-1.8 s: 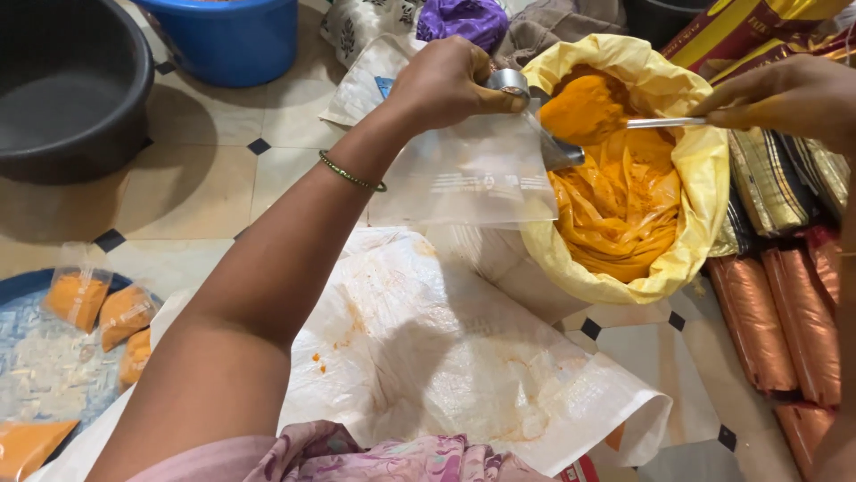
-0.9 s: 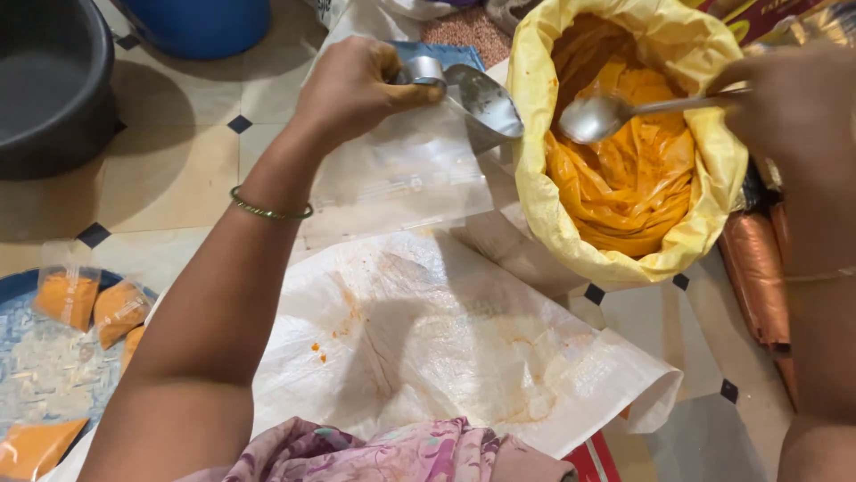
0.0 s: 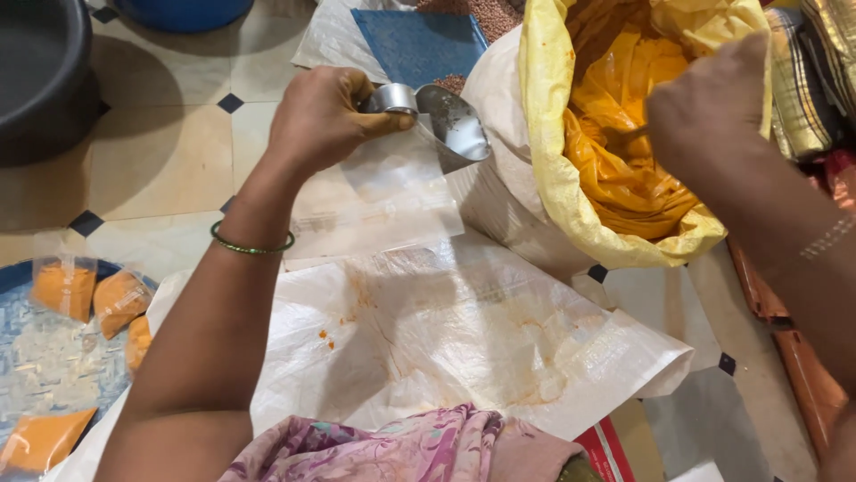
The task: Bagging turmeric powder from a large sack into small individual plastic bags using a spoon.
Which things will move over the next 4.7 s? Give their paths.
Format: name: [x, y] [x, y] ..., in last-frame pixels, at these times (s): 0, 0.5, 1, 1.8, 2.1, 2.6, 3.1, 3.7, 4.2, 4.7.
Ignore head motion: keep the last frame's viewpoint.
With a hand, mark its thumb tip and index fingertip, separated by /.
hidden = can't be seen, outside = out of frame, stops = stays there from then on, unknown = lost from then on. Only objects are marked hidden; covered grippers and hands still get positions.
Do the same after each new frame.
long steel spoon: [637, 131] [619, 150] [716, 95] [603, 40] [697, 44] [608, 139] [617, 160] [721, 80] [583, 84] [659, 125]
steel cup with handle: [448, 125] [472, 88] [559, 52] [557, 66] [538, 57] [498, 90] [491, 90] [563, 96] [538, 97] [516, 95]
small clear plastic bag: [374, 195] [388, 151] [456, 100] [472, 104] [455, 110] [418, 141] [412, 141] [469, 130] [453, 132] [428, 143]
left hand: [406, 124]/[369, 118] [426, 80]/[381, 65] [531, 11]/outside [516, 35]/[472, 43] [500, 32]/[462, 33] [462, 68]/[437, 63] [452, 67]/[427, 60] [524, 56]/[481, 50] [496, 60]/[460, 68] [477, 68]/[441, 65]
right hand: [689, 125]/[691, 129] [646, 154]/[644, 144] [776, 104]/[771, 94] [682, 44]/[654, 47] [776, 55]/[770, 40] [646, 146]/[654, 143] [649, 161]/[642, 152] [790, 92]/[782, 86] [648, 100]/[639, 94] [726, 121]/[718, 119]

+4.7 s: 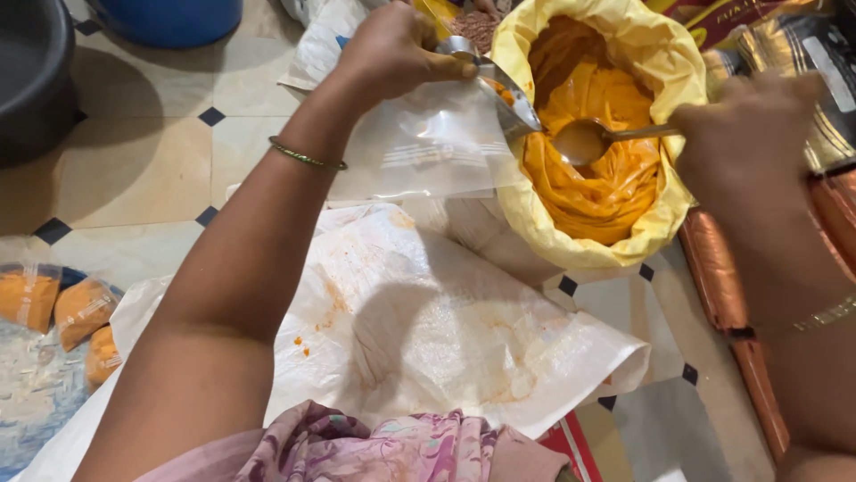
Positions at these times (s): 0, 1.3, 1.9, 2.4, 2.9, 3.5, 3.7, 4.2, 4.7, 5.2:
long steel spoon: [631, 133] [611, 168] [700, 97] [659, 87] [642, 94] [687, 79] [668, 91] [642, 109] [649, 110] [675, 83]
steel cup with handle: [506, 102] [501, 105] [553, 115] [560, 103] [569, 88] [577, 94] [570, 93] [550, 95] [566, 95] [523, 100]
small clear plastic bag: [425, 143] [416, 155] [457, 136] [480, 113] [503, 107] [511, 137] [507, 144] [499, 153] [501, 166] [461, 193]
left hand: [472, 76]/[438, 73] [460, 85]/[427, 72] [513, 70]/[487, 67] [523, 48]/[500, 61] [541, 44]/[508, 51] [552, 65]/[508, 58] [550, 73]/[505, 57] [532, 77]/[494, 63] [529, 87]/[495, 78] [464, 108]/[438, 109]
right hand: [687, 130]/[681, 128] [634, 172]/[636, 162] [745, 104]/[737, 101] [691, 102]/[696, 86] [687, 130]/[691, 126] [734, 133]/[735, 120] [726, 145]/[715, 126] [704, 162]/[690, 141] [709, 163]/[713, 150] [732, 163]/[742, 151]

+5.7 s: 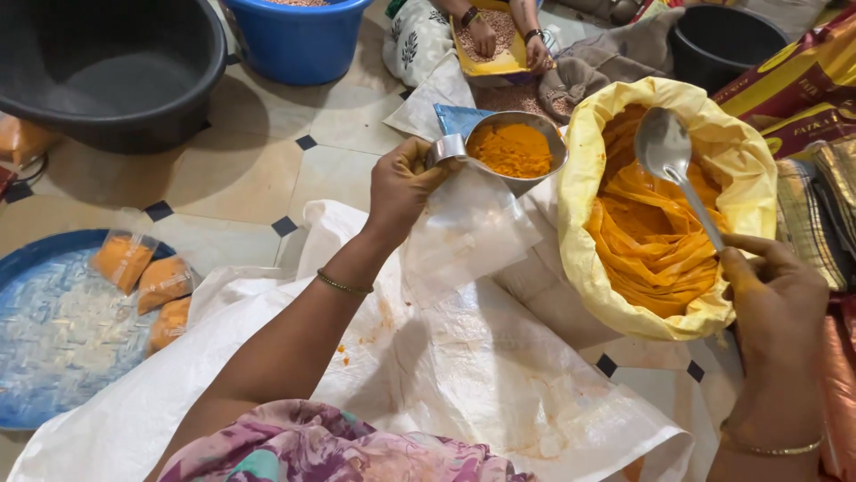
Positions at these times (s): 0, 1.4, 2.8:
long steel spoon: [687, 191] [746, 215] [754, 192]
steel cup with handle: [511, 151] [634, 164] [618, 165]
small clear plastic bag: [468, 232] [538, 187] [528, 217]
left hand: [459, 158]/[445, 162] [597, 121]/[571, 107] [569, 153]/[545, 147]
right hand: [728, 254]/[733, 241] [811, 247]/[807, 242] [792, 262]/[803, 259]

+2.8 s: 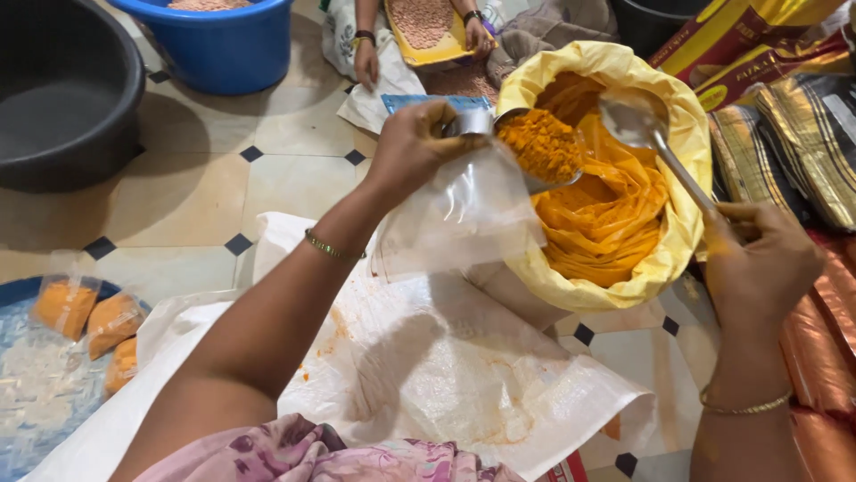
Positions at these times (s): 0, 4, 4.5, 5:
long steel spoon: [669, 158] [589, 116] [627, 189] hidden
small clear plastic bag: [457, 214] [172, 361] [266, 337] [310, 307]
left hand: [486, 145]/[463, 141] [132, 307]/[112, 293] [232, 271]/[223, 260] [285, 244]/[280, 236]
right hand: [711, 220]/[720, 217] [631, 143]/[639, 135] [661, 192]/[664, 191] [500, 244]/[490, 231]

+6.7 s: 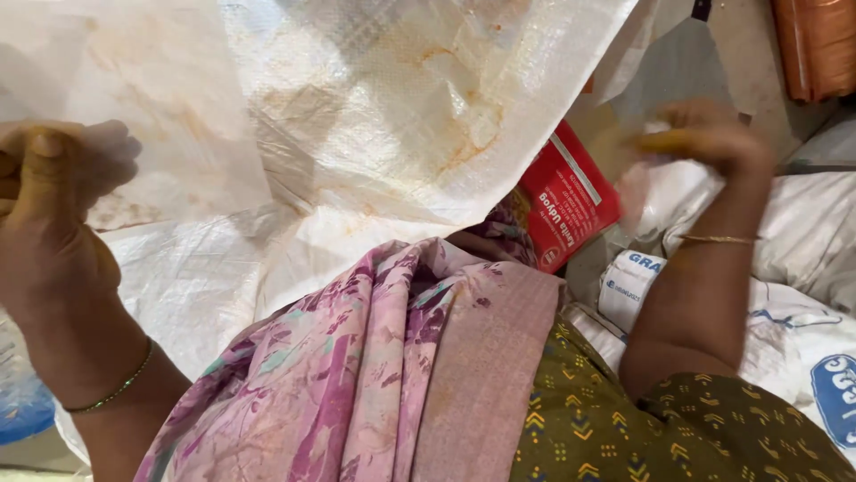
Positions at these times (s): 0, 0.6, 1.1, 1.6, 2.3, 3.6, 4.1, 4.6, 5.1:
small clear plastic bag: [140, 114] [193, 75] [211, 72] [193, 110] [180, 63] outside outside outside outside
left hand: [53, 146]/[90, 157] [106, 92]/[118, 106] [120, 75]/[142, 84] [152, 64]/[167, 78] [231, 170]/outside [135, 52]/outside outside unknown
right hand: [638, 144]/[651, 117] [553, 31]/outside outside [204, 88]/[154, 27] outside outside outside outside outside

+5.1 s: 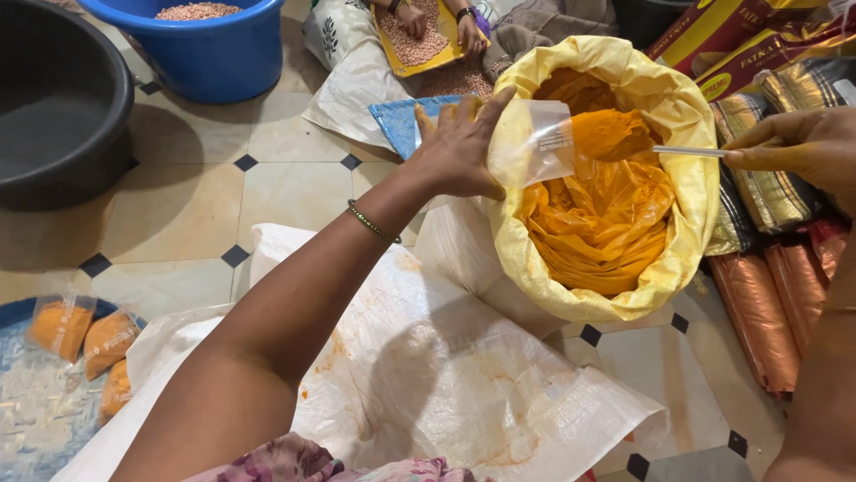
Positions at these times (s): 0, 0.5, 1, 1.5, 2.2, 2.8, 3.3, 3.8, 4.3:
long steel spoon: [666, 150] [551, 176] [533, 196] [415, 226] [636, 159] [590, 198] [618, 206] [642, 191] [592, 163]
small clear plastic bag: [530, 143] [495, 175] [472, 207] [411, 233] [385, 228] [393, 222] [410, 223] [430, 228] [417, 236]
left hand: [498, 203]/[512, 86] [492, 217]/[478, 118] [429, 214]/[435, 217] [388, 233]/[406, 218] [362, 225]/[376, 217] [373, 220]/[385, 214] [382, 209]/[398, 208] [379, 203]/[421, 209] [360, 215]/[412, 219]
right hand: [726, 158]/[729, 155] [609, 177]/[614, 165] [589, 194]/[597, 185] [483, 197]/[488, 190] [700, 166]/[715, 149] [609, 195]/[612, 187] [673, 211]/[672, 200] [703, 200]/[703, 195] [660, 158]/[655, 155]

